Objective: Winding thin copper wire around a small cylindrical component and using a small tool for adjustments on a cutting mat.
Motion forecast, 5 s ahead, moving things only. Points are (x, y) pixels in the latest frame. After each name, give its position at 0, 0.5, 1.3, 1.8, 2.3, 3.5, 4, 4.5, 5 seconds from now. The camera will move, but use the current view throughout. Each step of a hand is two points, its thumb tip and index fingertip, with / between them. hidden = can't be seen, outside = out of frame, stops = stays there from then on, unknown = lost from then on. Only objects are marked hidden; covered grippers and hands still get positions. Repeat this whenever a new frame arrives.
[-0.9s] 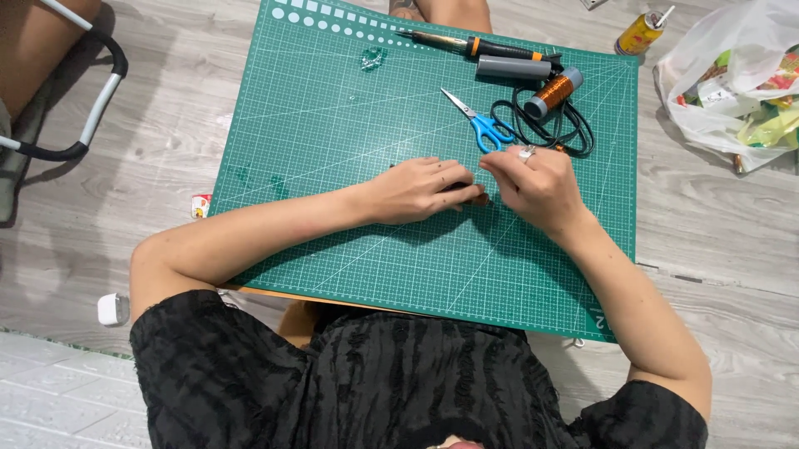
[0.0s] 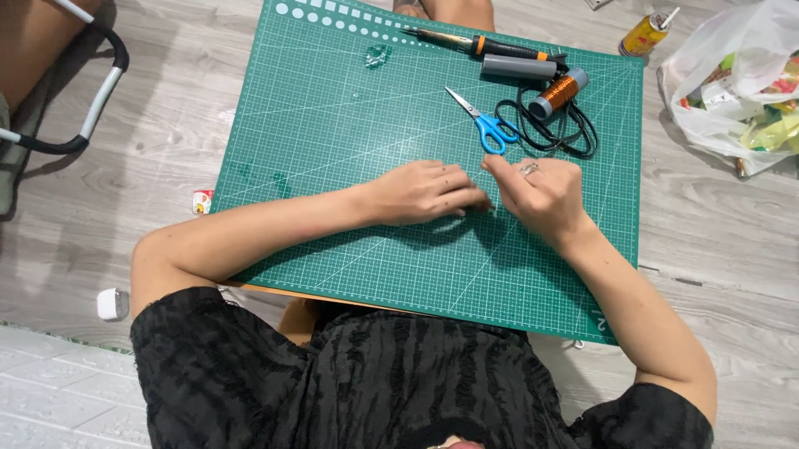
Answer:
small dark cylinder with copper coil: (472, 202) (455, 155) (477, 198) (460, 187) (451, 156) (467, 197) (465, 169) (453, 170) (453, 223)
left hand: (470, 212)/(483, 193) (462, 164)/(462, 144) (470, 207)/(480, 193) (471, 199)/(468, 167) (459, 168)/(452, 148) (471, 208)/(464, 181) (469, 183)/(465, 157) (457, 187)/(455, 157) (452, 237)/(461, 211)
right hand: (504, 156)/(489, 160) (478, 171)/(467, 171) (485, 168)/(483, 172) (479, 172)/(480, 173) (484, 170)/(463, 167) (489, 166)/(492, 168) (479, 180)/(479, 183) (492, 195)/(486, 185) (483, 204)/(471, 199)

